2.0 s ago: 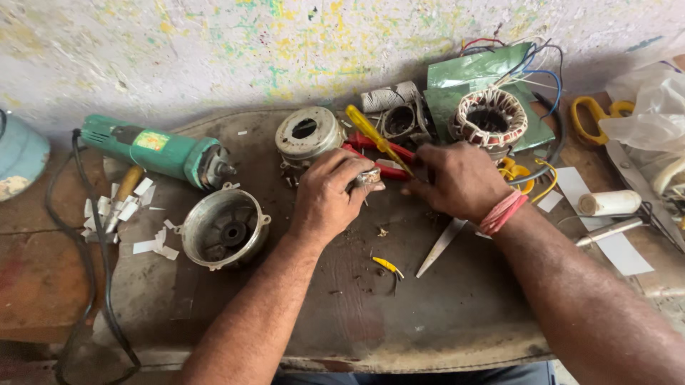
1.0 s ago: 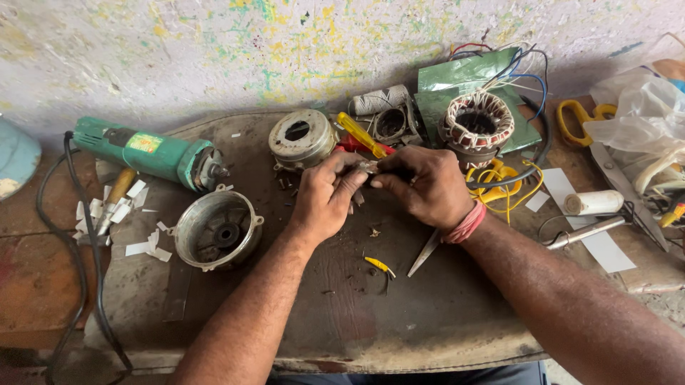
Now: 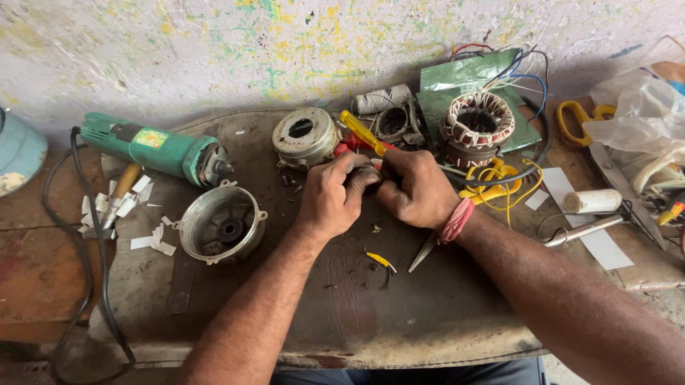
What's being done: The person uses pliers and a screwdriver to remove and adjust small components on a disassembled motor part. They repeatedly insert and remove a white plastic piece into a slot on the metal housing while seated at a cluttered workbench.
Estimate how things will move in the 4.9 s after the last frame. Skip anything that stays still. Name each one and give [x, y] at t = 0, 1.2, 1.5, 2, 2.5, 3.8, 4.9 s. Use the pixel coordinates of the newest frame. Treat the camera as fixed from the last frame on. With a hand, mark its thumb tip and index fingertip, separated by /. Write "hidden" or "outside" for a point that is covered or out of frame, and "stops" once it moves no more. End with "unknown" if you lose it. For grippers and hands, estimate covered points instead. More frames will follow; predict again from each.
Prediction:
small round metal motor part: [367, 175] [360, 179] [363, 178] [349, 168] [359, 169] [314, 147] [310, 156]
red-handled pliers: [360, 147] [360, 147] [360, 147] [360, 147] [360, 147] [402, 141] [365, 163]
yellow-handled screwdriver: [377, 145] [377, 145] [377, 145] [377, 145] [377, 145] [378, 115] [331, 157]
left hand: [373, 170]/[368, 162] [365, 168]/[365, 169] [372, 164]/[366, 171] [342, 151]/[353, 160] [355, 160]/[360, 163] [330, 159]/[313, 124] [332, 161]/[315, 148]
right hand: [393, 186]/[386, 174] [380, 187]/[381, 177] [379, 191]/[382, 189] [392, 161]/[393, 145] [375, 188]/[370, 169] [415, 161]/[431, 153] [394, 200]/[384, 159]

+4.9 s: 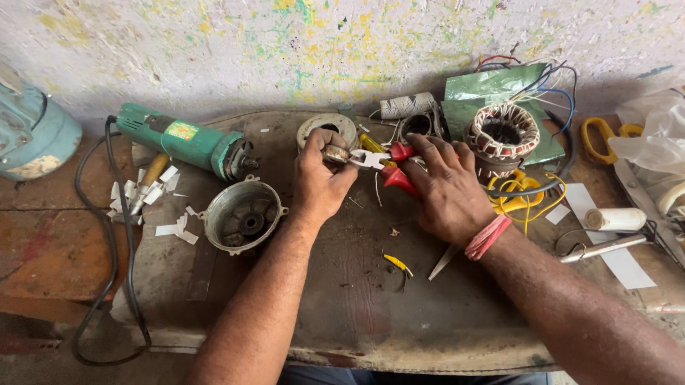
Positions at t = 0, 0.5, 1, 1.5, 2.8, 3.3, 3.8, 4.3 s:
small round metal motor part: [335, 155] [339, 156] [340, 157] [339, 160] [341, 161] [342, 159] [341, 159] [354, 170]
red-handled pliers: [396, 164] [390, 174] [391, 179] [396, 182] [395, 170] [396, 179] [399, 170] [455, 182]
left hand: [355, 161]/[340, 147] [352, 162]/[342, 148] [355, 162]/[343, 147] [358, 172]/[352, 152] [362, 172]/[357, 153] [359, 175]/[358, 151] [358, 174]/[360, 150] [380, 184]/[361, 161]
right hand: [415, 203]/[408, 162] [412, 207]/[402, 173] [394, 207]/[397, 175] [395, 213]/[395, 188] [407, 197]/[411, 172] [393, 210]/[407, 191] [396, 200]/[406, 195] [456, 216]/[463, 180]

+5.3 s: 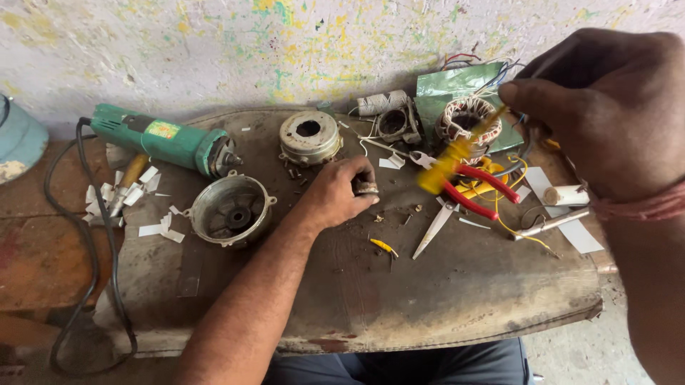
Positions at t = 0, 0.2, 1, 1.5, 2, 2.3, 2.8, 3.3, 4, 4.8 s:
small round metal motor part: [365, 186] [366, 187] [372, 180] [375, 183] [376, 186] [376, 184] [377, 184] [377, 184] [377, 183] [371, 171]
yellow-handled screwdriver: [466, 144] [462, 165] [452, 202] [447, 212] [438, 216] [433, 215] [431, 213] [438, 213] stops
left hand: [376, 199]/[366, 181] [378, 195]/[379, 172] [388, 189]/[371, 170] [388, 193]/[371, 177] [388, 193]/[372, 178] [385, 193]/[370, 181] [385, 193]/[371, 179] [385, 192]/[372, 178] [384, 191]/[371, 178] [385, 180]/[374, 160]
right hand: [502, 96]/[512, 91] [468, 121]/[485, 130] [483, 226]/[469, 200] [465, 241]/[455, 210] [463, 256]/[448, 230] [452, 252]/[442, 228] [449, 247]/[438, 225] [456, 240]/[447, 222] [458, 239]/[446, 219] [454, 234]/[448, 218]

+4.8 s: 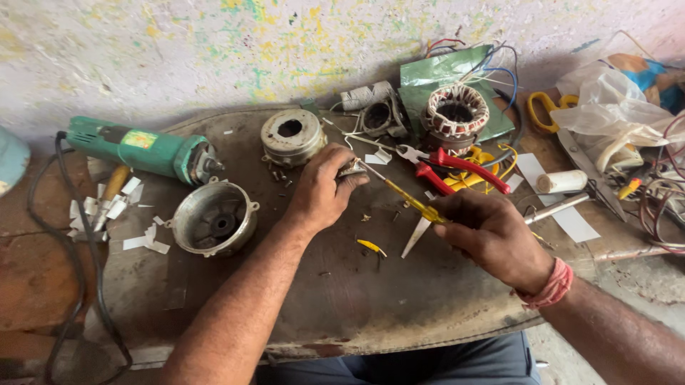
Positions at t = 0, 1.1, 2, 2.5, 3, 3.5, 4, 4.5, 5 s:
small round metal motor part: [350, 169] [359, 180] [356, 184] [346, 186] [348, 183] [351, 175] [352, 171] [353, 177] [352, 179]
yellow-handled screwdriver: [418, 206] [477, 202] [477, 202] [477, 202] [399, 181] [443, 197] [424, 224] [414, 227] [411, 230]
left hand: [366, 177]/[352, 157] [367, 196]/[370, 172] [362, 206]/[370, 147] [357, 208]/[362, 133] [366, 203]/[360, 157] [356, 193]/[360, 160] [363, 185]/[357, 158] [364, 186]/[360, 150] [361, 189]/[345, 139]
right hand: [439, 230]/[432, 213] [375, 187]/[372, 169] [375, 183]/[370, 167] [418, 162]/[414, 156] [401, 180]/[397, 162] [469, 223]/[463, 200] [448, 251]/[439, 224] [440, 255]/[430, 230] [430, 255]/[425, 236]

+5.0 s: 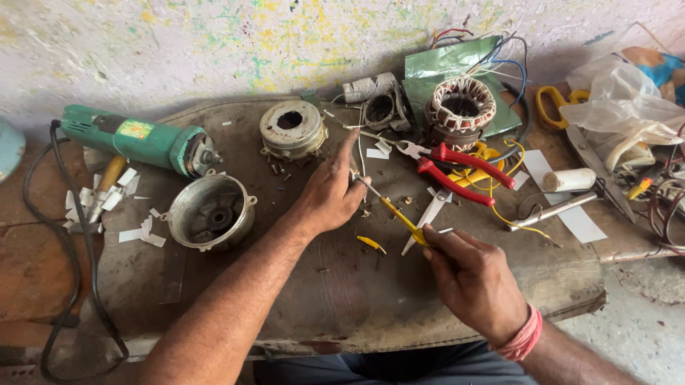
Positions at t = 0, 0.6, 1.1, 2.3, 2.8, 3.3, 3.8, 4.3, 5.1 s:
yellow-handled screwdriver: [412, 228] [414, 229] [411, 230] [407, 232] [411, 243] [416, 237] [415, 234] [414, 228] [416, 235]
left hand: [364, 185]/[349, 134] [366, 183]/[350, 127] [372, 183]/[358, 121] [365, 190]/[349, 126] [369, 192]/[358, 124] [369, 199]/[362, 124] [368, 198]/[357, 122] [368, 197]/[359, 123] [363, 188]/[363, 162]
right hand: [431, 253]/[426, 233] [430, 252]/[429, 233] [423, 251]/[419, 232] [421, 253]/[418, 232] [429, 270]/[425, 245] [437, 266]/[429, 242] [433, 260]/[428, 239] [430, 254]/[425, 234] [434, 263]/[433, 241]

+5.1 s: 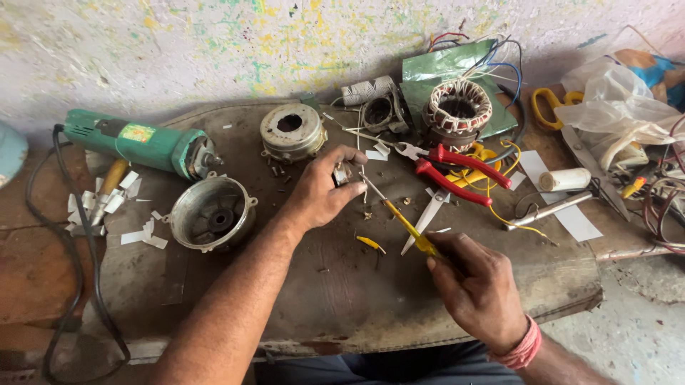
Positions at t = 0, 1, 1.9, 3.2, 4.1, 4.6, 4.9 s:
small round metal motor part: [344, 174] [351, 177] [350, 175] [352, 176] [353, 175] [344, 168] [326, 159]
yellow-handled screwdriver: [415, 234] [414, 227] [404, 232] [405, 230] [411, 233] [426, 223] [433, 226]
left hand: [362, 187]/[362, 161] [372, 189]/[355, 123] [373, 185]/[349, 117] [372, 182]/[351, 118] [374, 188]/[352, 115] [368, 180]/[369, 164] [351, 158]/[348, 154]
right hand: [434, 262]/[432, 240] [429, 251]/[427, 231] [424, 253]/[420, 238] [420, 249]/[419, 237] [429, 254]/[428, 243] [438, 248]/[442, 224] [448, 248]/[454, 228]

